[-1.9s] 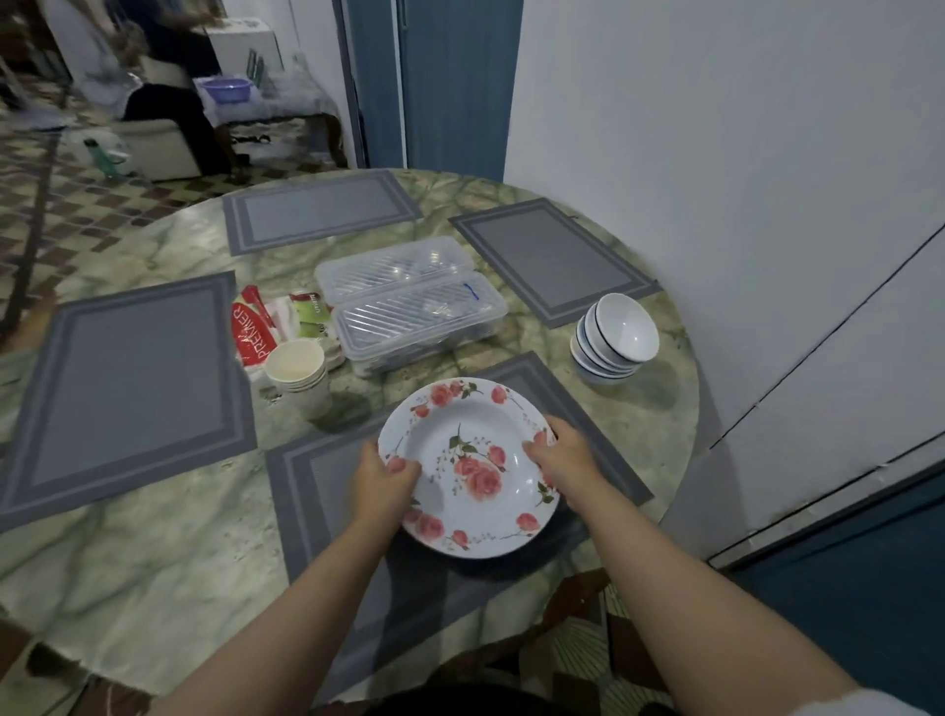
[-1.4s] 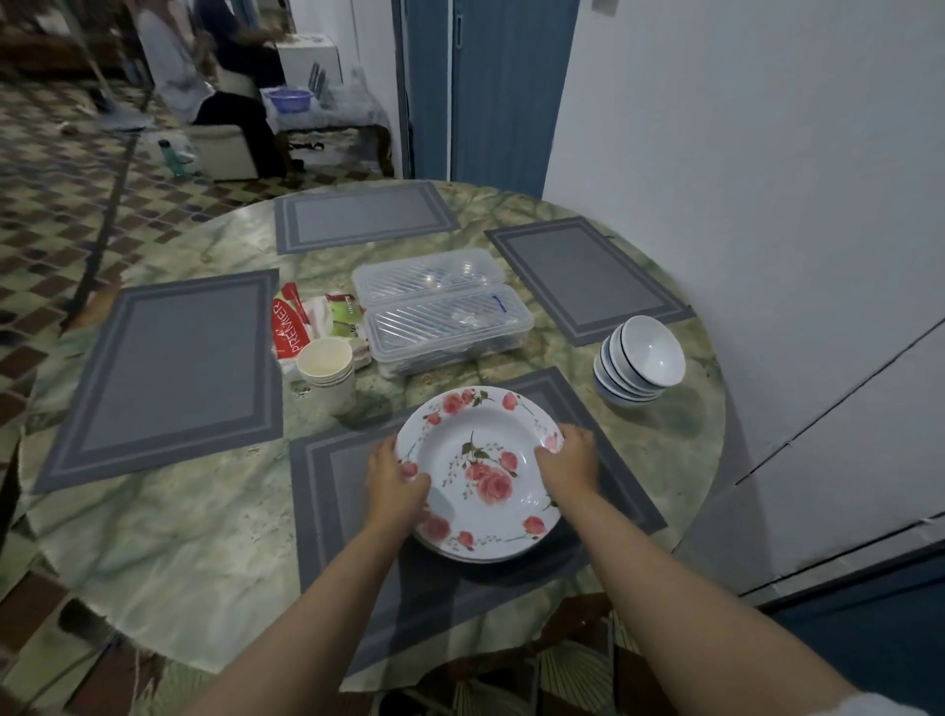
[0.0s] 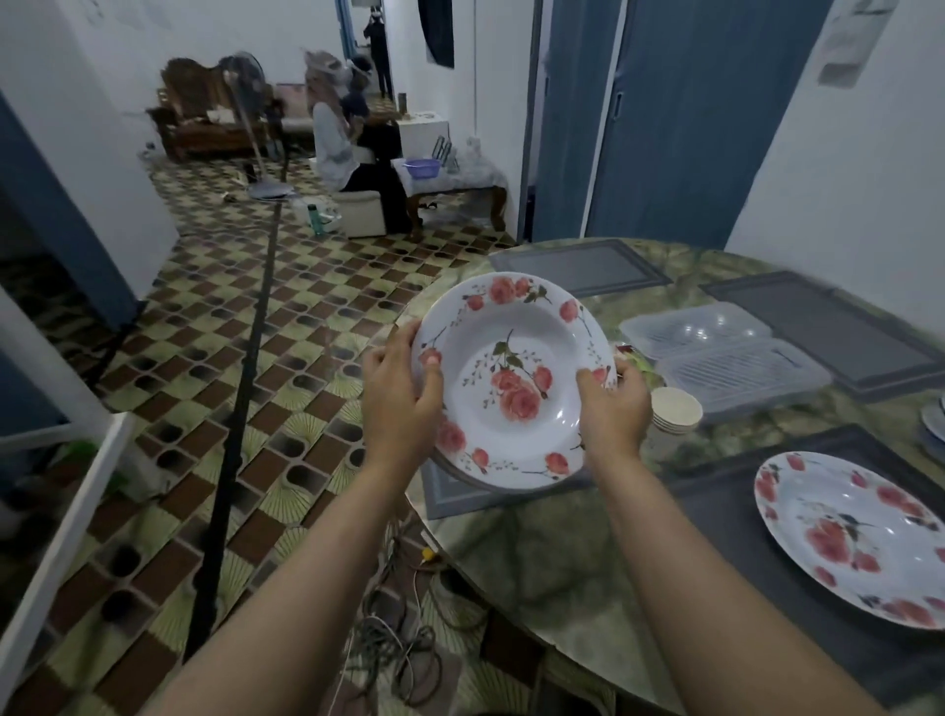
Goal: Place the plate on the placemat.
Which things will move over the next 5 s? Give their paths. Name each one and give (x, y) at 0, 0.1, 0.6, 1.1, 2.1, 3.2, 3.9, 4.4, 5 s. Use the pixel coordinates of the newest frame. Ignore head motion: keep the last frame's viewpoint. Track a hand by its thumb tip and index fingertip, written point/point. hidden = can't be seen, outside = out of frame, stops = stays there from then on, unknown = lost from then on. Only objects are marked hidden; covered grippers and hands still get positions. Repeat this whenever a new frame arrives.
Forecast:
white plate with red roses: (512, 379) (490, 375) (458, 375) (491, 375) (482, 383) (490, 287) (537, 249) (562, 242) (580, 257)
left hand: (430, 352)/(417, 317) (409, 350)/(392, 317) (407, 347)/(405, 335) (458, 343)/(463, 335) (474, 351)/(488, 341) (483, 252)/(494, 245) (541, 221)/(547, 218) (575, 219)/(581, 220) (608, 242)/(615, 240)
right hand: (586, 371)/(595, 359) (559, 366)/(571, 356) (513, 374)/(518, 370) (533, 387)/(538, 389) (506, 413)/(515, 421) (513, 306)/(534, 311) (552, 264)/(564, 268) (565, 256)/(573, 260) (568, 273)/(570, 277)

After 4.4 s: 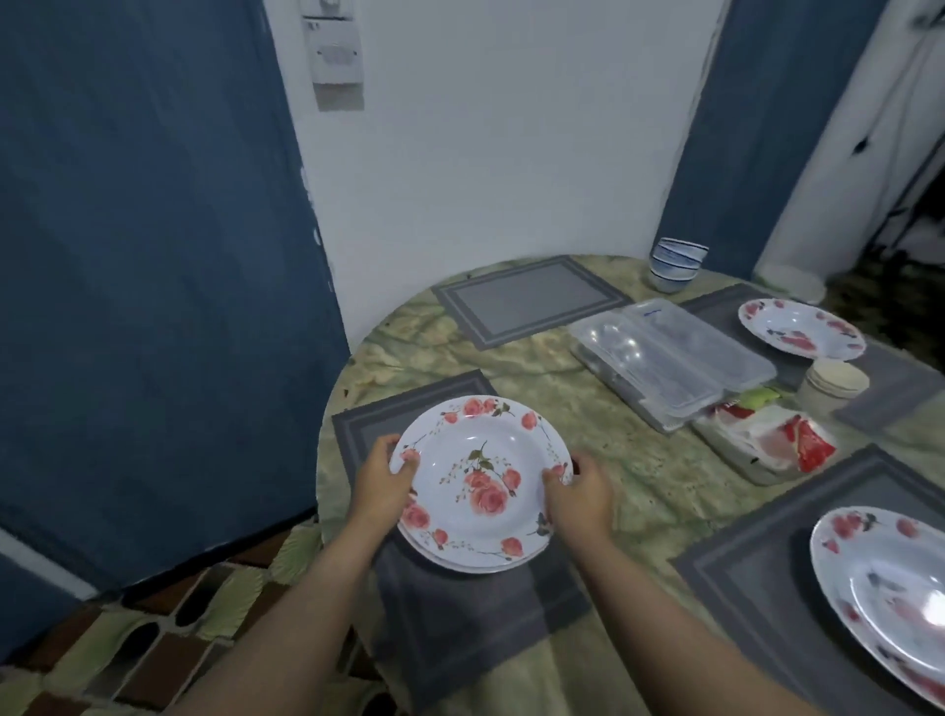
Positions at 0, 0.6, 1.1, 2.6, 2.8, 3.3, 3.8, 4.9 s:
white plate with red roses: (481, 481) (449, 471) (447, 477) (511, 268) (521, 270) (529, 286) stops
left hand: (411, 449)/(405, 440) (411, 421)/(415, 409) (419, 429)/(417, 423) (481, 251)/(489, 253) (495, 254)/(501, 255) (506, 270)/(510, 272) (497, 261)/(497, 267) (674, 398)/(683, 393)
right hand: (548, 474)/(555, 461) (502, 493)/(524, 487) (495, 503)/(518, 498) (537, 294)/(549, 287) (542, 295)/(554, 293) (550, 307)/(561, 308) (557, 299)/(561, 308) (804, 500)/(852, 505)

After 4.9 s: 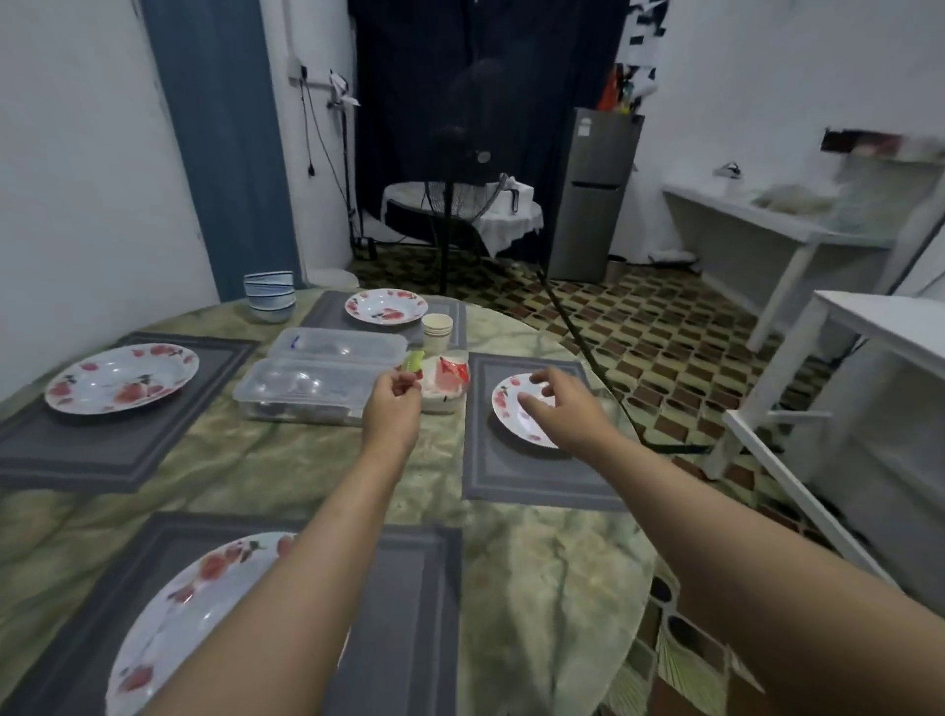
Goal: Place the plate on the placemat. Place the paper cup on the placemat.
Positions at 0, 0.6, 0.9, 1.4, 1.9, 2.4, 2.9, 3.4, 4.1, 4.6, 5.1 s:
white paper cup with colorful rim: (436, 334) (436, 334) (436, 334) (436, 334) (436, 334) (439, 340) (458, 315) (459, 304) (459, 291) (460, 312) (454, 281)
orange patterned paper cup: hidden hidden hidden hidden hidden hidden hidden hidden hidden (443, 263) (458, 287)
left hand: (414, 387)/(417, 379) (461, 346)/(463, 341) (475, 335)/(472, 334) (466, 332)/(459, 332) (465, 341)/(449, 338) (456, 347)/(442, 354) (471, 314)/(447, 315) (471, 309)/(452, 313) (465, 297)/(451, 298) (465, 301)/(451, 322) (470, 268)/(435, 297)
right hand: (522, 392)/(532, 381) (532, 336)/(533, 328) (551, 314)/(545, 309) (516, 313)/(502, 304) (476, 312)/(452, 294) (458, 341)/(427, 335) (472, 304)/(439, 310) (471, 293)/(445, 293) (457, 267)/(444, 281) (443, 238)/(420, 256) (443, 273)/(440, 275)

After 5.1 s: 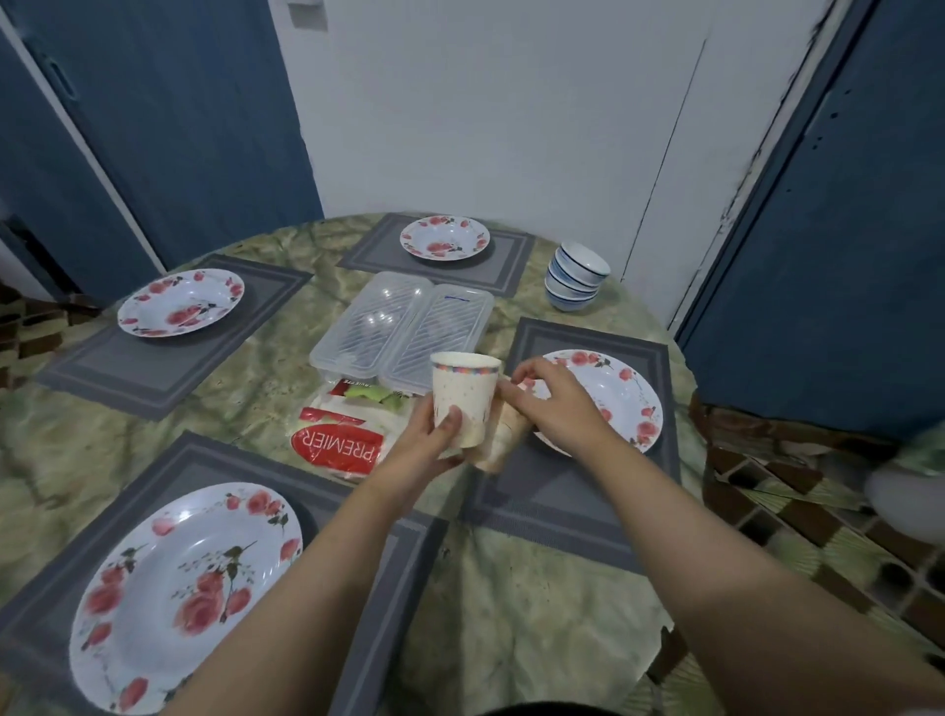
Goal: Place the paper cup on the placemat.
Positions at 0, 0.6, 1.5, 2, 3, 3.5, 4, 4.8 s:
white paper cup with colorful rim: (464, 399) (458, 361) (547, 321) stops
orange patterned paper cup: (502, 434) (473, 410) (414, 345) (422, 344) (335, 497) (387, 524) stops
white paper cup with pink print: hidden hidden hidden hidden (439, 438) (487, 482) (430, 463) outside
left hand: (468, 409)/(456, 386) (475, 374)/(465, 360) (430, 362)/(382, 320) (446, 360)/(418, 335) (355, 535)/(317, 461) (403, 561)/(362, 479) (331, 500)/(302, 444) outside
right hand: (499, 383)/(510, 387) (475, 337)/(467, 317) (540, 327)/(556, 299) (529, 300)/(532, 284) (470, 433)/(463, 435) (513, 478)/(508, 482) (470, 450)/(464, 444) outside/(2, 417)

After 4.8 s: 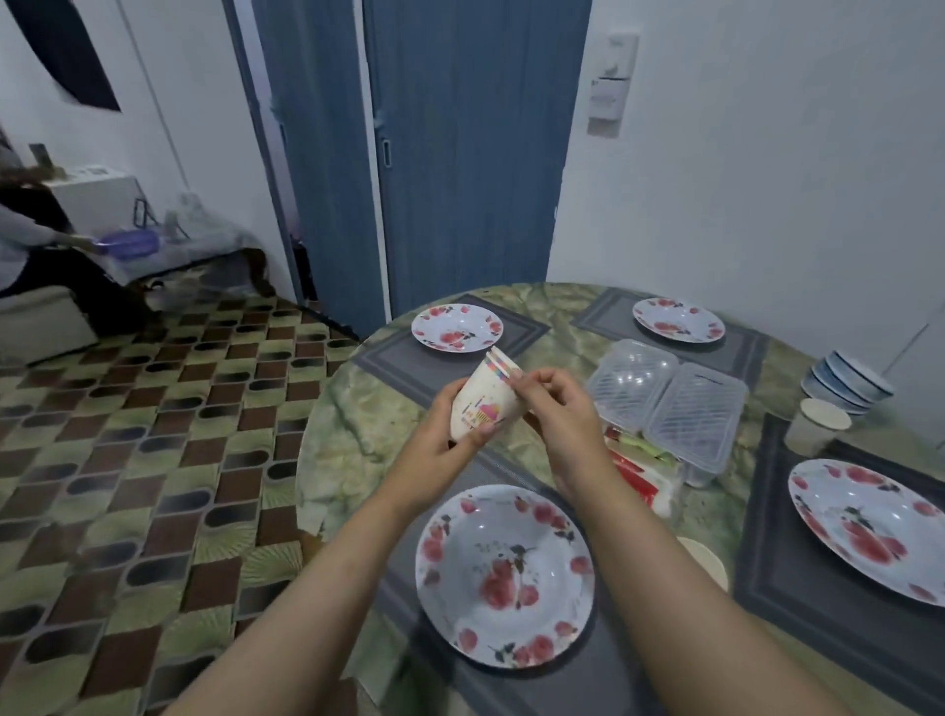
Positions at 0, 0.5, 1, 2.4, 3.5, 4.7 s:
white paper cup with pink print: (481, 402) (283, 350) (325, 325) (452, 272) (597, 302) (598, 307)
white paper cup with pink print: (502, 366) (347, 307) (408, 354) (443, 368) stops
left hand: (494, 422)/(481, 383) (289, 367)/(291, 342) (335, 344)/(329, 314) (442, 284)/(460, 266) (580, 305)/(602, 302) (576, 294)/(590, 287)
right hand: (509, 372)/(517, 389) (371, 293)/(378, 298) (402, 331)/(452, 330) (467, 307)/(476, 307) (546, 346)/(567, 353) (546, 339)/(568, 350)

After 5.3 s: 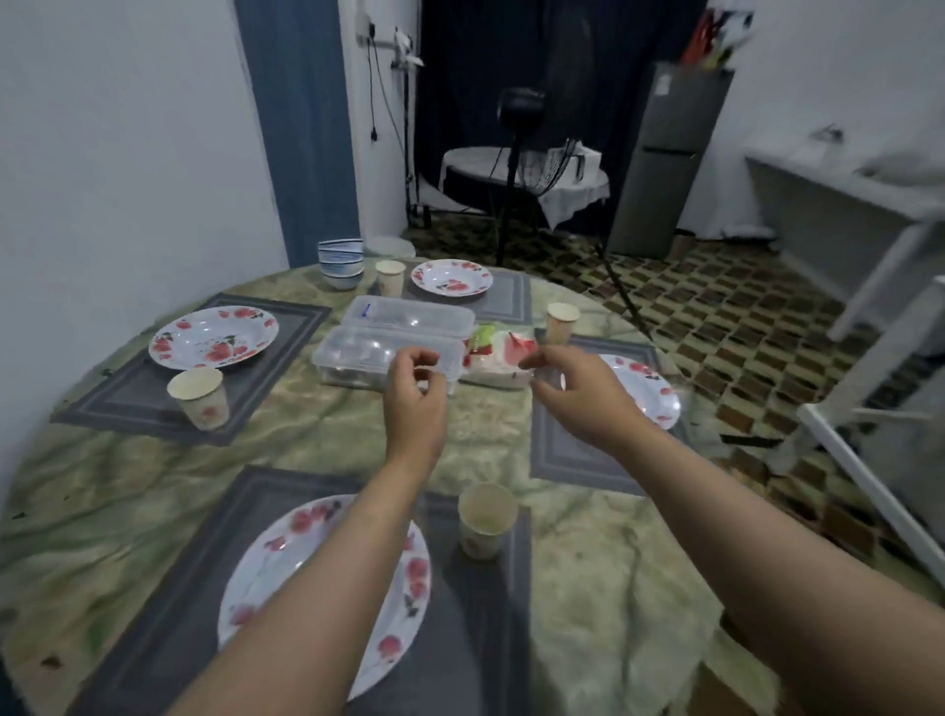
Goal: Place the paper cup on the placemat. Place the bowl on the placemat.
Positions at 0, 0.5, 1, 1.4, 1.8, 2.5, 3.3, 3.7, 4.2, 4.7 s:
stack of blue-rimmed white bowls: (341, 263) (341, 263) (341, 263) (341, 263) (341, 263) (341, 263) (339, 259) (322, 278) stops
left hand: (436, 372)/(438, 359) (579, 360)/(583, 346) (607, 293)/(598, 281) (581, 271)/(565, 267) (574, 270)/(562, 266) (486, 239)/(480, 233) (429, 253)/(422, 249) (425, 267)/(416, 263) (421, 264)/(417, 254) (427, 274)/(420, 267)
right hand: (535, 378)/(520, 365) (656, 350)/(648, 334) (662, 280)/(657, 262) (630, 246)/(612, 228) (620, 249)/(599, 238) (491, 225)/(478, 221) (367, 233)/(349, 225) (351, 247)/(343, 260) (359, 257)/(340, 261) (355, 259)/(342, 265)

